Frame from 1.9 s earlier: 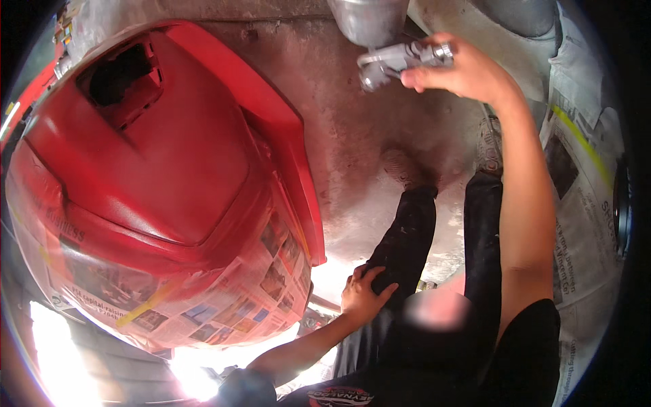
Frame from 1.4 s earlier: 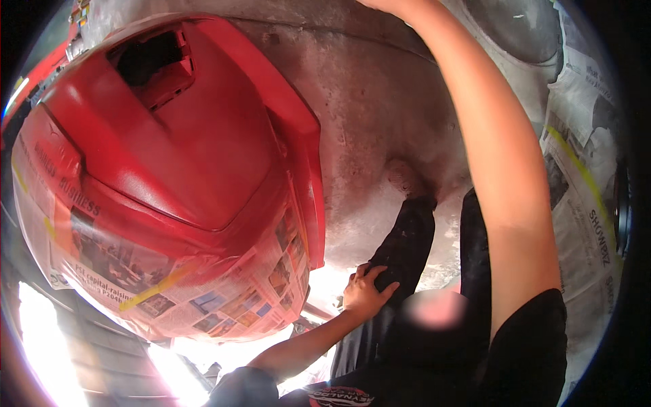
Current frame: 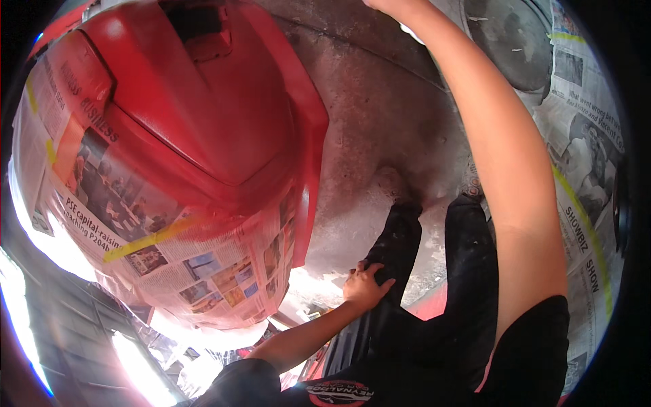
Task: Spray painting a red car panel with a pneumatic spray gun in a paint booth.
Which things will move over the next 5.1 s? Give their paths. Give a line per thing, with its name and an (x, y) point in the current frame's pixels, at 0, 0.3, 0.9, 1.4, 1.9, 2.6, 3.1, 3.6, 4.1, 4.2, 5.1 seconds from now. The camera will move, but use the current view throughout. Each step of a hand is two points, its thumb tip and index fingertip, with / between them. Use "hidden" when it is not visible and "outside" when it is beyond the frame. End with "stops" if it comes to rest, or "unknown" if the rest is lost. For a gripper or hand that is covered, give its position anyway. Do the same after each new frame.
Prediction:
silver pneumatic spray gun with paint cup: hidden (359, 35) outside outside (409, 85) outside (186, 55) (99, 248) (210, 358) (328, 284) (411, 150)
long black air hose: (392, 63) (451, 103) (451, 100) (420, 88) (280, 53) (424, 177) (416, 229) (76, 207) (296, 402) (175, 186) (346, 78)
right hand: outside (375, 66)/(384, 49) outside outside (443, 131)/(443, 109) outside unknown

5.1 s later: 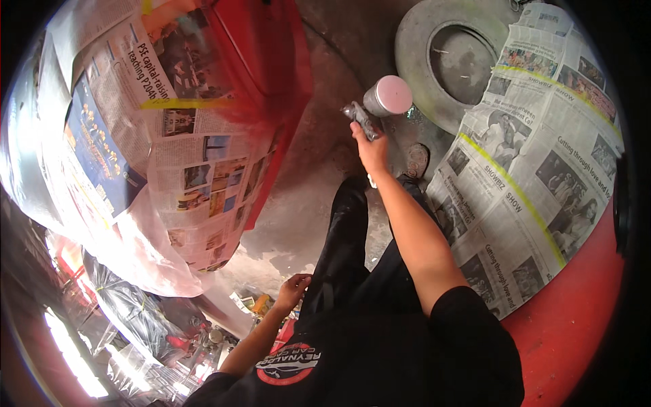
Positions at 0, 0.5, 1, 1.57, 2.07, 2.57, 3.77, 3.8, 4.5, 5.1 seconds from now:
silver pneumatic spray gun with paint cup: (372, 110) (334, 35) hidden outside outside outside outside outside outside outside
long black air hose: (344, 61) (340, 27) outside outside outside outside outside outside outside outside
left hand: (307, 280)/(308, 278) (322, 260)/(312, 248) (356, 183)/(329, 161) (358, 144)/(329, 134) (375, 112)/(340, 110) (388, 46)/(352, 68) (445, 63)/(385, 72) (445, 63)/(385, 72) (440, 66)/(382, 76) (440, 64)/(384, 76)
right hand: (351, 127)/(356, 132) (332, 75)/(346, 68) outside outside outside unknown

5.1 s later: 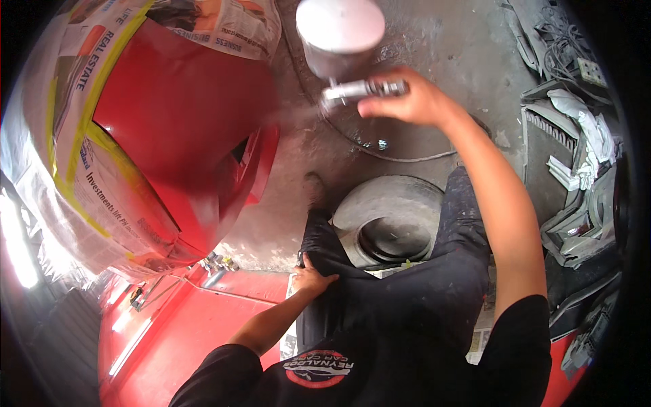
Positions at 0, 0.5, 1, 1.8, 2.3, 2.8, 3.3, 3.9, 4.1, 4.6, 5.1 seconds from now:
silver pneumatic spray gun with paint cup: (351, 73) (320, 4) outside outside outside (152, 143) hidden hidden hidden hidden hidden
long black air hose: (381, 157) (365, 161) (350, 179) (344, 209) (323, 236) (260, 302) (276, 265) (379, 194) hidden hidden hidden
left hand: (336, 278)/(301, 253) (339, 277)/(304, 251) (343, 275)/(308, 251) (346, 272)/(314, 249) (346, 271)/(313, 250) (346, 269)/(313, 248) (344, 267)/(311, 246) (340, 244)/(307, 223) (351, 239)/(309, 212) (438, 194)/(387, 146) (452, 160)/(399, 123)
right hand: (360, 108)/(363, 92) (327, 34)/(338, 34) (312, 24)/(340, 30) outside outside (181, 241)/(224, 171) unknown

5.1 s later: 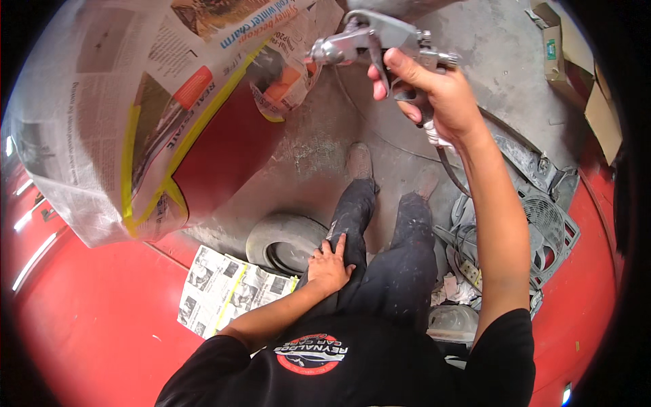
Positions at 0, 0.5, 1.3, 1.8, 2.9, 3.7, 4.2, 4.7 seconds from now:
silver pneumatic spray gun with paint cup: (381, 36) (337, 89) (546, 151) hidden hidden hidden hidden hidden
long black air hose: (448, 171) (448, 157) (404, 209) (580, 255) hidden hidden hidden hidden
left hand: (353, 268)/(341, 234) (364, 276)/(345, 245) (407, 256)/(392, 248) (575, 172)/(569, 160) unknown
right hand: (390, 55)/(380, 65) (331, 106)/(341, 113) (535, 192)/(520, 169) unknown

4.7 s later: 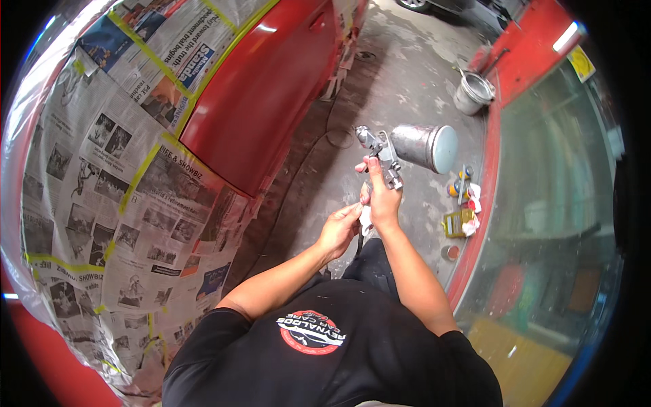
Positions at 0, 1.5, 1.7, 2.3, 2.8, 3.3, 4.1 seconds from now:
silver pneumatic spray gun with paint cup: (395, 151) (376, 110) (360, 149) (348, 128) (343, 122) (296, 192) (343, 115)
long black air hose: (359, 244) (372, 205) (367, 220) (350, 189) (336, 204) (338, 243) (330, 194)
left hand: (358, 207)/(368, 206) (365, 258)/(357, 262) (374, 258)/(370, 268) (376, 217)/(358, 219) (356, 233)/(340, 231) (375, 266)/(364, 266) (368, 208)/(357, 208)
right hand: (373, 160)/(364, 162) (377, 131)/(370, 128) (362, 162)/(359, 160) (346, 139)/(345, 141) (336, 131)/(337, 135) (300, 201)/(301, 201) (338, 127)/(340, 129)

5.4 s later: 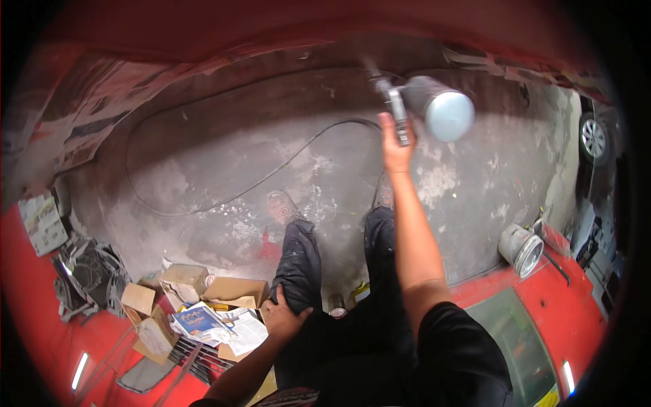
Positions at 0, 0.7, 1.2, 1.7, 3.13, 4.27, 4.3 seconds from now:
silver pneumatic spray gun with paint cup: (412, 104) (458, 102) (536, 141) (272, 104) (239, 100) (412, 90) (382, 88)
long black air hose: (285, 163) (333, 152) (360, 159) (251, 249) (265, 262) (260, 232) (249, 235)
left hand: (310, 312)/(274, 286) (425, 202)/(408, 159) (406, 207)/(399, 199) (232, 279)/(226, 273) (295, 306)/(288, 299) (258, 260)/(261, 268) (249, 265)/(253, 272)
right hand: (381, 116)/(383, 117) (433, 115)/(432, 119) (516, 133)/(507, 134) (250, 135)/(259, 129) (222, 133)/(231, 123) (387, 110)/(384, 112) (352, 112)/(354, 114)

